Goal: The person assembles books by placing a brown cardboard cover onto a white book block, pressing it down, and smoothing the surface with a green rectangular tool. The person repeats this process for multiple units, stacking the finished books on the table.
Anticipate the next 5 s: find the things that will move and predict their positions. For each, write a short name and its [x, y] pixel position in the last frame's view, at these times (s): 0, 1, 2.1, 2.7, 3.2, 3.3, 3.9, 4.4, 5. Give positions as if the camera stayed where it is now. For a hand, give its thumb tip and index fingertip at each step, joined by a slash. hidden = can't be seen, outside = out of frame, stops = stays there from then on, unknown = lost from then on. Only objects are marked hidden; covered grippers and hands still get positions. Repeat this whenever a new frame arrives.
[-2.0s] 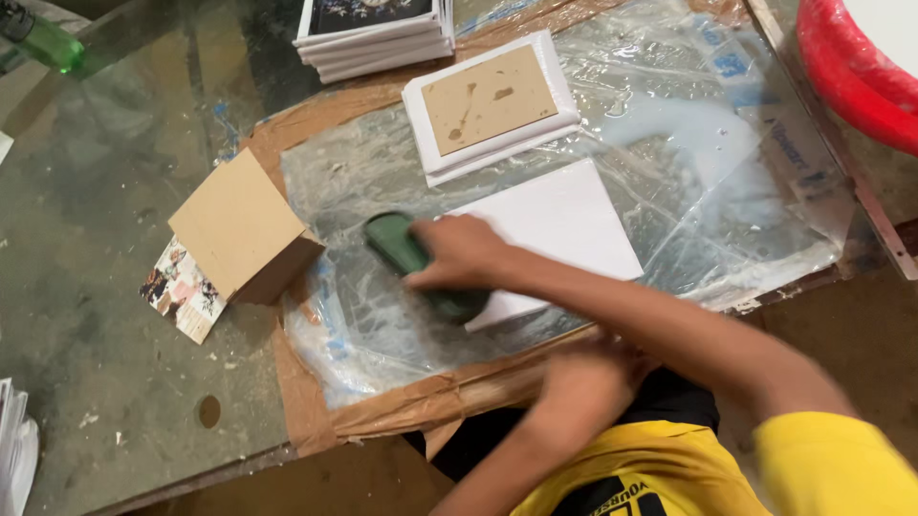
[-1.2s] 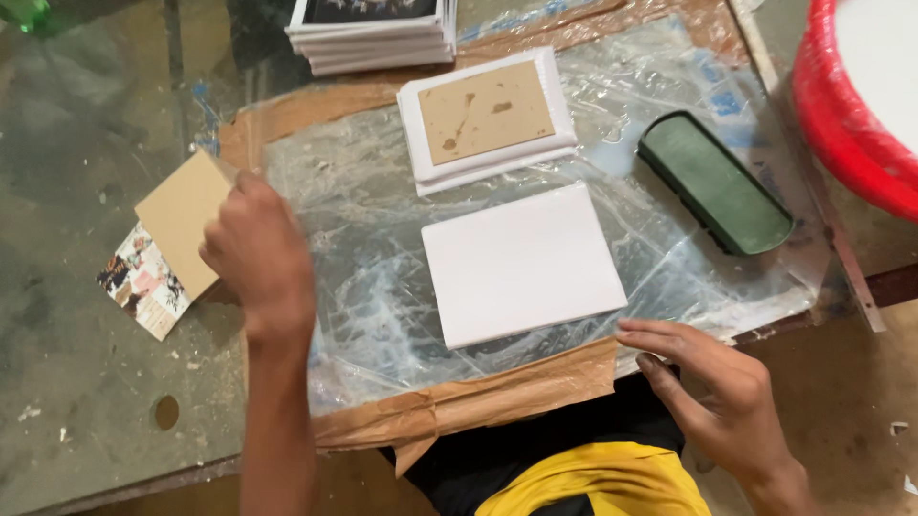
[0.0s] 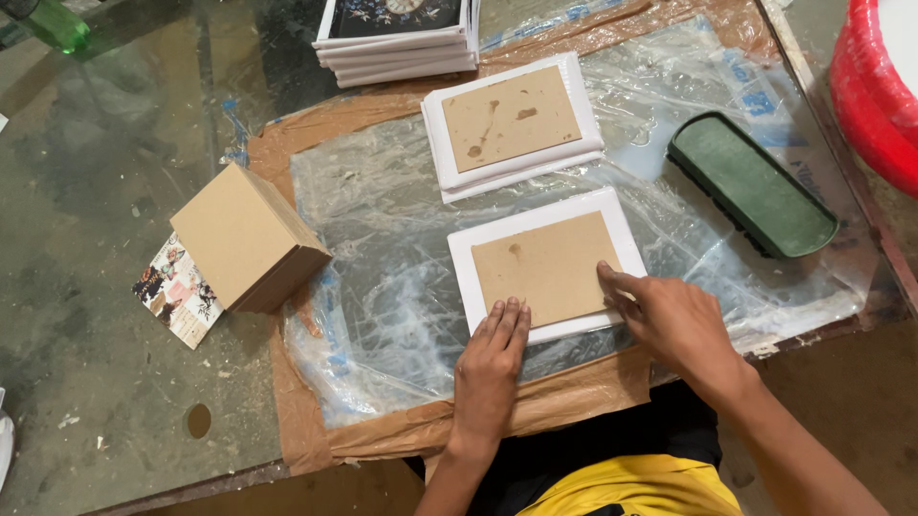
brown cardboard cover board: [546, 271] [547, 267] [527, 269] [549, 190] [549, 185] [545, 193] [500, 108] [505, 118] [505, 118]
white paper sheet: [546, 269] [551, 262] [529, 265] [546, 191] [548, 185] [543, 195] [502, 110] [505, 121] [505, 121]
white paper sheet: hidden hidden hidden hidden hidden hidden [528, 195] [527, 196] [544, 263]
left hand: [508, 342]/[523, 304] [490, 303]/[466, 288] [490, 315]/[452, 274] [487, 246]/[453, 191] [492, 239]/[455, 185] [491, 238]/[455, 184] [464, 138]/[427, 102] [461, 210]/[424, 185] [474, 300]/[427, 262]
right hand: [611, 300]/[602, 266] [552, 307]/[545, 271] [627, 332]/[611, 297] [729, 348]/[721, 305] [683, 176]/[636, 160] [633, 187]/[612, 156] [549, 102]/[571, 45] [592, 165]/[607, 122] [626, 270]/[643, 230]

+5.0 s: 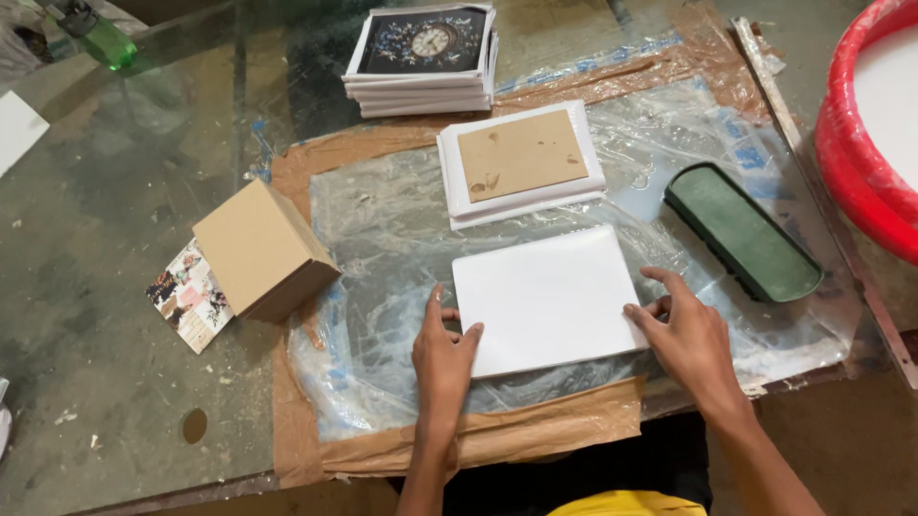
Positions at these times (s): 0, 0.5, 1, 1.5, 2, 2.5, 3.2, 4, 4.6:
green rectangular brush: [743, 231] [743, 231] [646, 227] [690, 267] [454, 320] [708, 206] [734, 231] stops
brown cardboard cover board: [251, 247] [251, 247] [251, 247] [251, 247] [251, 247] [251, 247] [304, 238] [547, 307] [551, 305]
left hand: [478, 329]/[434, 288] [484, 338]/[450, 296] [477, 334]/[460, 293] [480, 335]/[479, 288] [670, 404]/[665, 356] [331, 314]/[316, 284] [303, 264]/[292, 260] [500, 376]/[530, 337] [501, 390]/[535, 337]
right hand: [629, 313]/[647, 276] [633, 313]/[664, 275] [617, 268]/[653, 213] [640, 296]/[673, 234] [439, 362]/[448, 286] [660, 249]/[691, 204] [669, 379]/[678, 322] [631, 335]/[618, 301] [634, 338]/[621, 303]

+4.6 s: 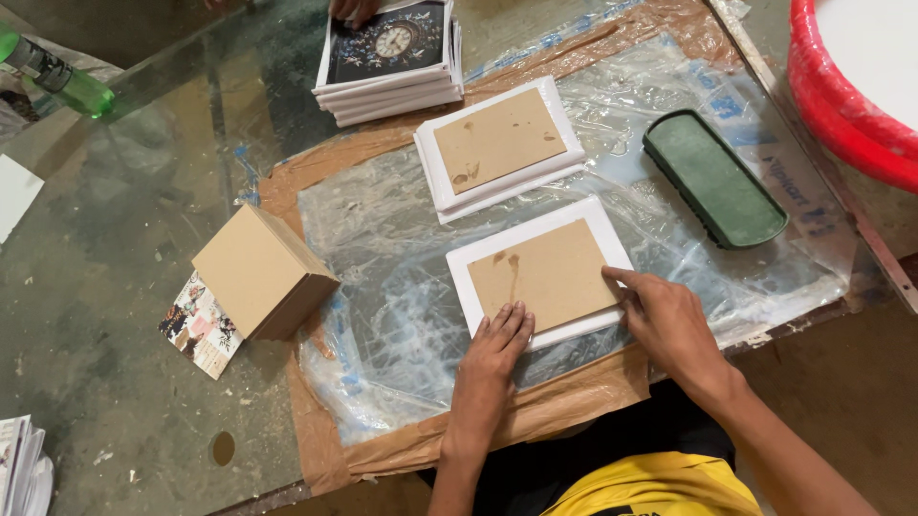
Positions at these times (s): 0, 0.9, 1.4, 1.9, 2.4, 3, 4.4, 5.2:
left hand: [508, 369]/[531, 313] [489, 323]/[458, 304] [480, 328]/[456, 306] [479, 333]/[456, 311] [493, 355]/[464, 331] [475, 364]/[471, 339] [468, 359]/[470, 351] [459, 341]/[463, 331]
right hand: [628, 298]/[610, 266] [556, 308]/[547, 280] [556, 305]/[548, 278] [561, 303]/[546, 279] [562, 314]/[545, 282] stops

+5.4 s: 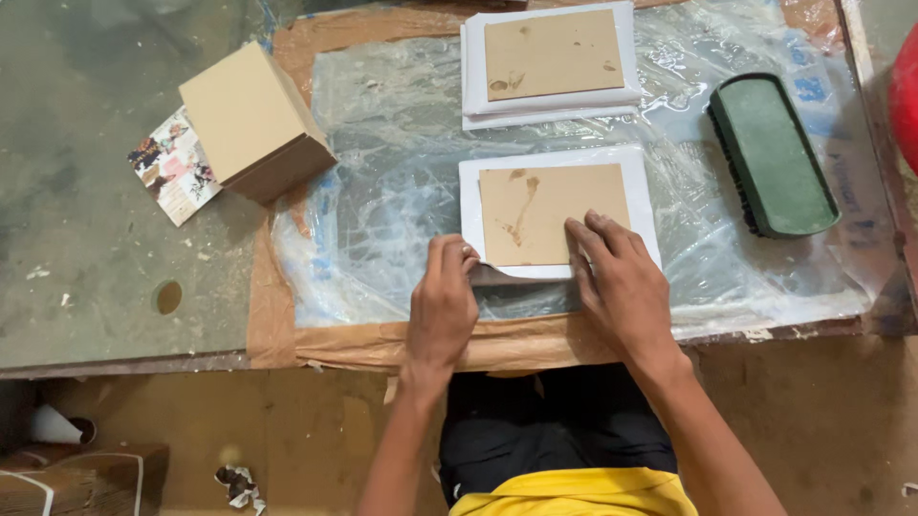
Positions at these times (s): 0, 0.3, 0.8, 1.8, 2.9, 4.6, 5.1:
white paper sheet: [556, 214] [557, 211] [557, 211] [551, 212] [563, 205] [572, 178] [557, 82]
brown cardboard cover board: [554, 215] [554, 212] [553, 208] [548, 214] [552, 197] [575, 177] [554, 77]
left hand: [471, 259]/[470, 251] [459, 258]/[445, 239] [489, 283]/[470, 261] [482, 272]/[465, 275] [509, 225]/[479, 148] [544, 206]/[536, 146] [500, 112]/[475, 65]
right hand: [580, 258]/[574, 222] [579, 266]/[572, 219] [576, 257]/[568, 212] [573, 259]/[559, 218] [565, 248]/[570, 211] [592, 233]/[583, 215] [688, 315]/[684, 295]

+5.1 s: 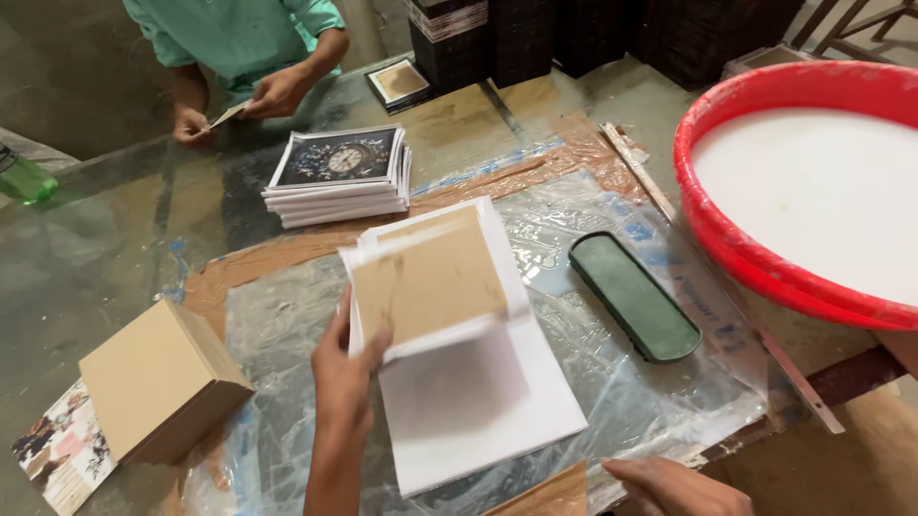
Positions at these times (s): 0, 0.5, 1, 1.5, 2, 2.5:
green rectangular brush: [634, 295] [634, 295] [606, 296] [415, 400] [605, 326] [438, 424]
white paper sheet: [433, 290] [427, 257] [417, 267] stops
brown cardboard cover board: [429, 290] [424, 255] [415, 267] stops
left hand: [387, 333]/[354, 293] [395, 281]/[363, 251] [394, 489]/[379, 397] [402, 496]/[384, 394] [480, 490]/[464, 403] [618, 475]/[590, 426]
right hand: [634, 484]/[621, 465] [643, 473]/[632, 457] [580, 334]/[593, 285] [396, 454]/[397, 368] [563, 351]/[581, 285] [398, 466]/[423, 375]

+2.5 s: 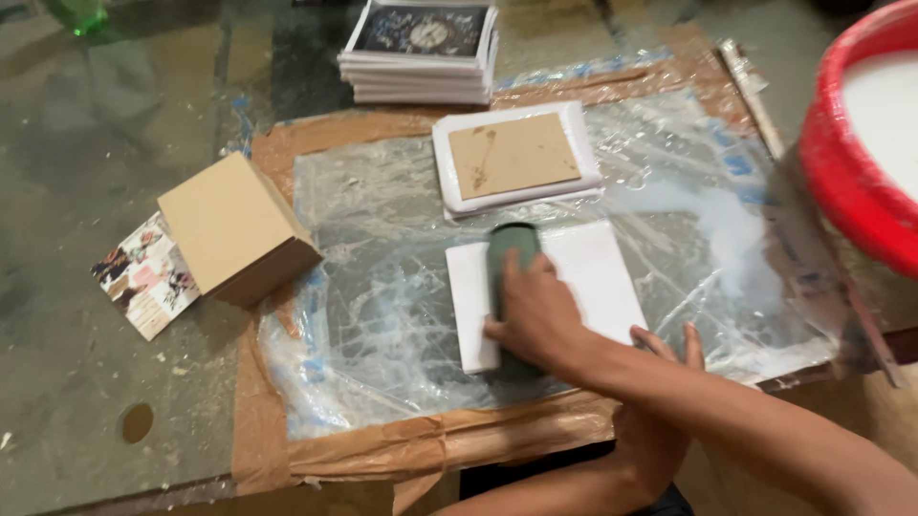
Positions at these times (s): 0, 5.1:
green rectangular brush: [518, 301] [693, 183]
right hand: [485, 325]/[520, 250] [841, 353]/[851, 328]

